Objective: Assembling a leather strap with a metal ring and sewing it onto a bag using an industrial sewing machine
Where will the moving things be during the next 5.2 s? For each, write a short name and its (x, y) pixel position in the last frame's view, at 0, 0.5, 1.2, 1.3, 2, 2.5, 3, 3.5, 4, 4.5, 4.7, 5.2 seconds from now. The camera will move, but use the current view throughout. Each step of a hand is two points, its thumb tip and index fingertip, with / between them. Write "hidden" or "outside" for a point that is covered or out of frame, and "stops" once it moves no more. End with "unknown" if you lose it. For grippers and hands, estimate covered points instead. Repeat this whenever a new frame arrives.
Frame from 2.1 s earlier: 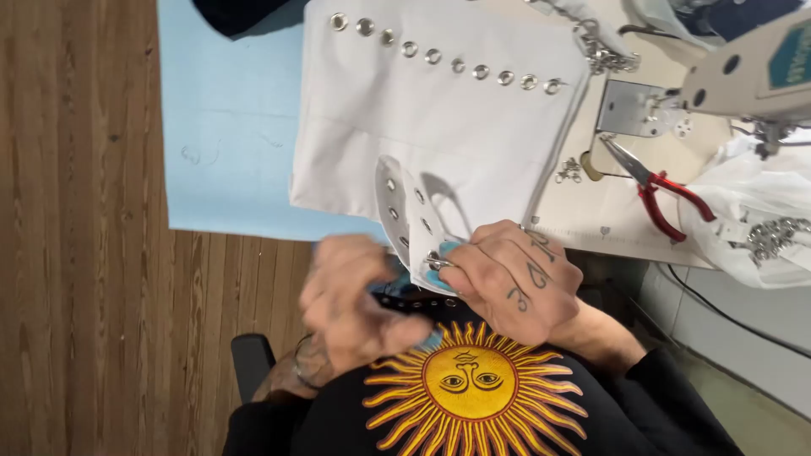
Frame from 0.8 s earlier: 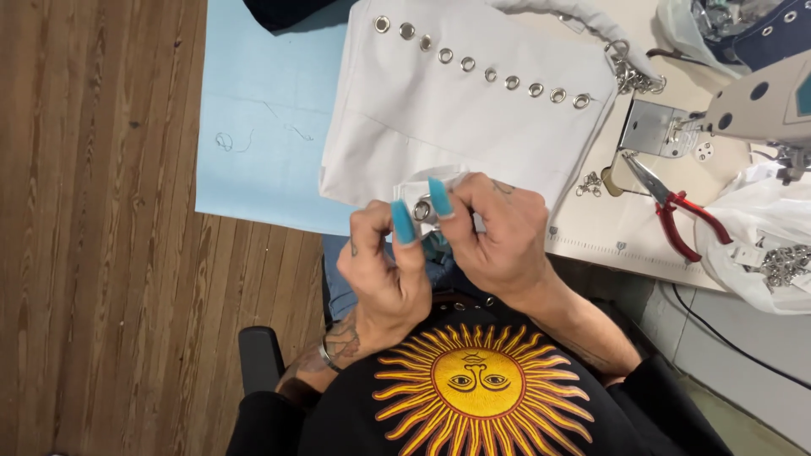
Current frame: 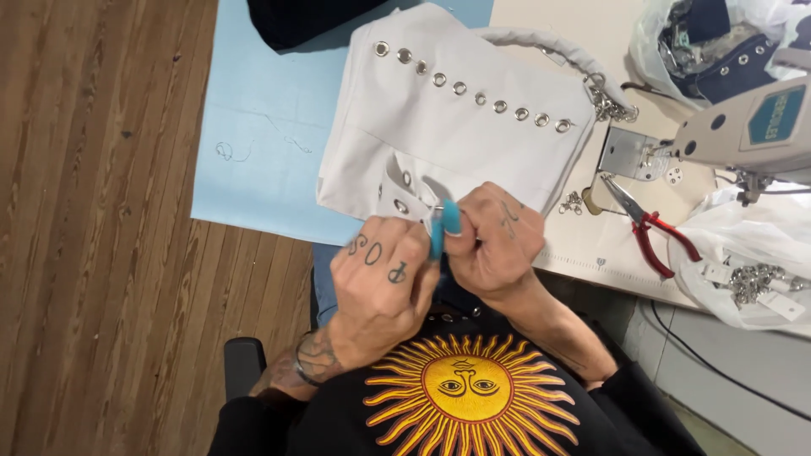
white strap with eyelets: (408, 193) (423, 251) (421, 284) (433, 278) (428, 261) (387, 265) (360, 222) (388, 196) (387, 190) (381, 251) (375, 253) (343, 270)
thin metal key ring: hidden hidden hidden hidden hidden hidden hidden (374, 238) (393, 219) (397, 251) (391, 266) (370, 264)
left hand: (434, 250)/(429, 241) (411, 257)/(427, 219) (425, 279)/(426, 259) (411, 270)/(438, 245) (403, 245)/(409, 217) (393, 251)/(383, 228) (407, 275)/(359, 247) (357, 250)/(354, 232) (366, 255)/(373, 245) (378, 311)/(376, 278) (387, 281)/(367, 254) (364, 281)/(343, 265)
right hand: (449, 221)/(456, 232) (457, 240)/(459, 254) (456, 230)/(465, 249) (456, 221)/(460, 247) (450, 217)/(453, 242) (421, 238)/(426, 243) (426, 252)/(433, 246) (381, 227)/(399, 241) (403, 238)/(410, 234) (415, 258)/(406, 244) (400, 270)/(398, 252) (385, 269)/(390, 253)

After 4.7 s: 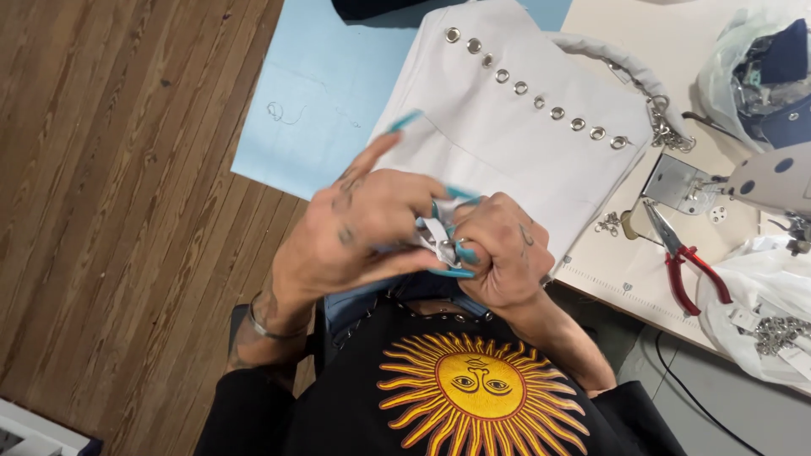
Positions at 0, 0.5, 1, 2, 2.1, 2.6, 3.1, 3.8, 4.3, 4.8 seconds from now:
white strap with eyelets: (437, 231) (400, 242) (380, 273) (409, 254) (412, 255) (423, 254) (478, 250) (442, 243) (479, 247) (460, 227)
thin metal key ring: (454, 246) (430, 241) (434, 241) (436, 230) (438, 235) (455, 254) (472, 258) (497, 263) (481, 212) (463, 208)
left hand: (441, 261)/(427, 231) (427, 255)/(401, 237) (420, 240)/(380, 236) (418, 224)/(383, 249) (424, 237)/(399, 245) (415, 266)/(424, 246) (473, 244)/(480, 172) (456, 217)/(459, 195) (413, 174)/(453, 148) (431, 192)/(478, 137)
right hand: (466, 250)/(459, 234) (449, 248)/(448, 234) (426, 284)/(445, 233) (453, 235)/(452, 229) (456, 239)/(457, 230) (463, 259)/(462, 247) (514, 214)/(499, 228) (504, 241)/(505, 276) (508, 192)/(502, 235) (490, 182)/(485, 230)

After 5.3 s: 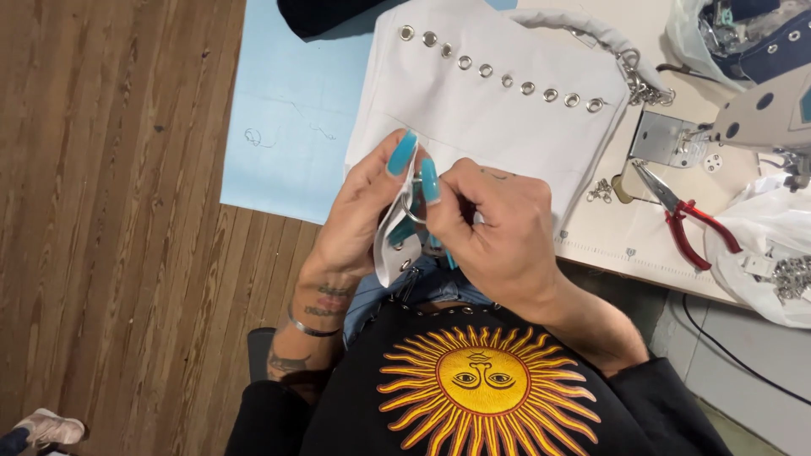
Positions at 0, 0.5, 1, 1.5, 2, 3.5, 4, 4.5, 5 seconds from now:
white strap with eyelets: (395, 234) (384, 199) (373, 194) (377, 201) (381, 197) (461, 158) stops
thin metal key ring: (418, 203) (409, 213) (400, 223) (422, 238) hidden hidden hidden hidden hidden
plastic bag of hardware and navy straps: (741, 32) (741, 32) (741, 32) (741, 32) (741, 32) (772, 31) outside (773, 12) (780, 17)
left hand: (402, 156)/(423, 162) (358, 136)/(372, 152) (355, 134)/(364, 153) (412, 171)/(384, 192) (428, 178)/(396, 193) outside (720, 45)/(723, 13) (702, 54)/(694, 18) (722, 39)/(718, 1)
right hand: (439, 170)/(452, 220) (427, 196)/(424, 240) (411, 212)/(419, 236) (428, 228)/(427, 239) (528, 194)/(485, 199) (756, 20)/(746, 25) (793, 40)/outside outside outside

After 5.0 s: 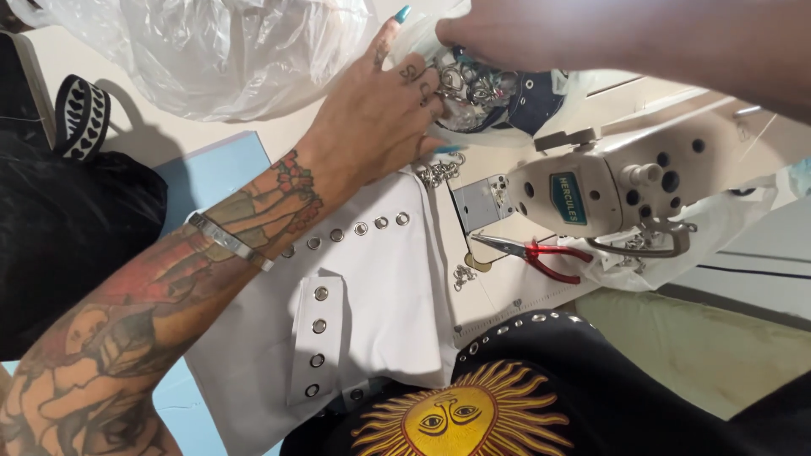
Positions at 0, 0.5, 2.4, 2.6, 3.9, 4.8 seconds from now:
white strap with eyelets: (318, 339) (318, 339) (318, 339) (318, 339) (325, 361) (351, 381)
thick metal ring: hidden hidden (490, 116) (511, 260) (333, 346) (315, 393)
plastic bag of hardware and navy straps: (488, 86) (481, 90) (474, 138) stops
left hand: (452, 149)/(429, 108) (432, 173)/(416, 128) (475, 188)/(448, 237) (520, 340)/(504, 347) (314, 394)/(294, 392) (342, 448)/(337, 402)
right hand: (483, 42)/(470, 49) (469, 70)/(462, 75) (559, 126)/(570, 115) (516, 277)/(568, 266) (329, 341)/(331, 339) (301, 390)/(321, 374)

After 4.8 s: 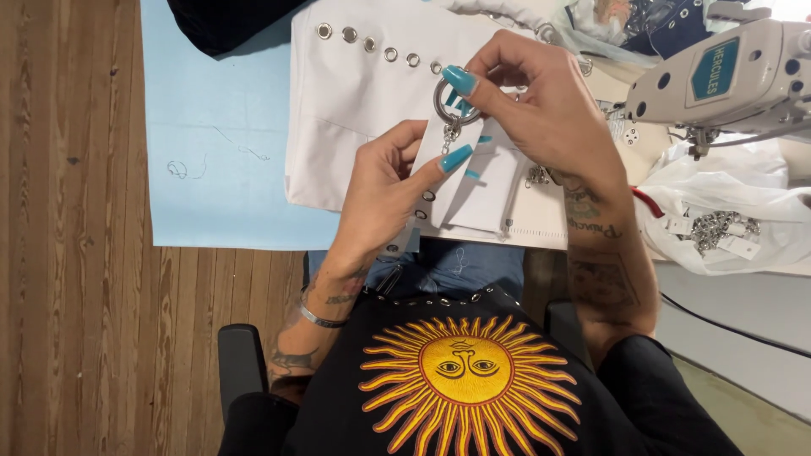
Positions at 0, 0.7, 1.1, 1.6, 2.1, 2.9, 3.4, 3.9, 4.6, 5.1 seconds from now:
white strap with eyelets: (437, 177) (437, 171) (436, 176) (446, 183) (473, 206) (479, 188) (456, 177) (468, 182) (481, 187) (483, 187)
thick metal ring: (457, 100) (467, 95) (474, 100) (479, 107) (506, 123) (502, 99) (527, 85) (510, 97) (513, 112) (516, 112)
left hand: (460, 153)/(462, 129) (462, 137)/(466, 130) (462, 142)/(467, 134) (476, 140)/(485, 140) (493, 168)/(495, 158) (498, 148)/(497, 138) (474, 124)/(477, 125) (471, 131)/(483, 134) (481, 142)/(488, 141) (484, 141)/(491, 140)
right hand: (457, 80)/(470, 88) (464, 72)/(478, 83) (473, 80)/(479, 91) (503, 83)/(474, 109) (502, 137)/(502, 134) (521, 81)/(509, 82) (544, 78)/(559, 67) (523, 89)/(533, 82) (530, 109)/(534, 98) (533, 108)/(537, 98)

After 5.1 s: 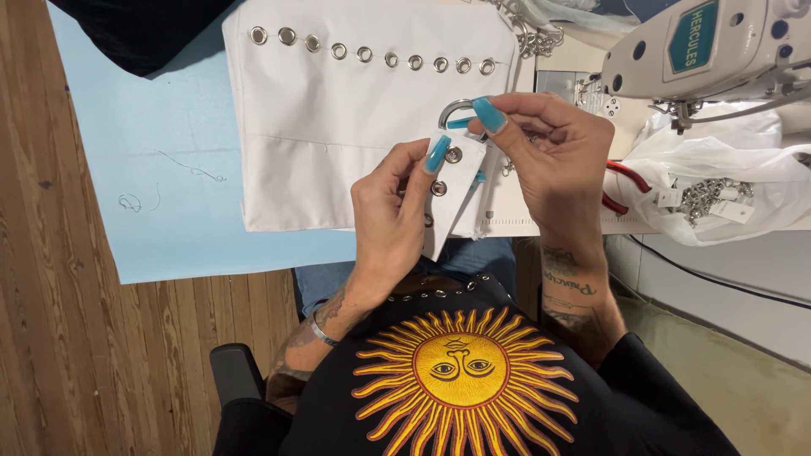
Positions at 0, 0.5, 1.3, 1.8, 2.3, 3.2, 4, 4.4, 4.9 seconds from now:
white strap with eyelets: (446, 195) (446, 194) (444, 191) (435, 188) (421, 185) (424, 182) (449, 171) stops
thick metal ring: (463, 122) (461, 119) (459, 116) (485, 96) (479, 108) (469, 104) (456, 104) (447, 93) (447, 90)
left hand: (433, 156)/(444, 150) (431, 156)/(442, 146) (430, 151)/(442, 144) (419, 151)/(428, 141) (404, 149)/(415, 142) (405, 146)/(416, 139) (447, 149)/(438, 132) (441, 140)/(436, 126) (442, 139)/(437, 125)
right hand: (480, 118)/(485, 103) (479, 116)/(484, 101) (476, 112)/(481, 97) (510, 95)/(510, 79) (501, 103)/(505, 90) (486, 91)/(488, 85) (470, 96)/(479, 91) (458, 84)/(473, 76) (458, 77)/(482, 73)

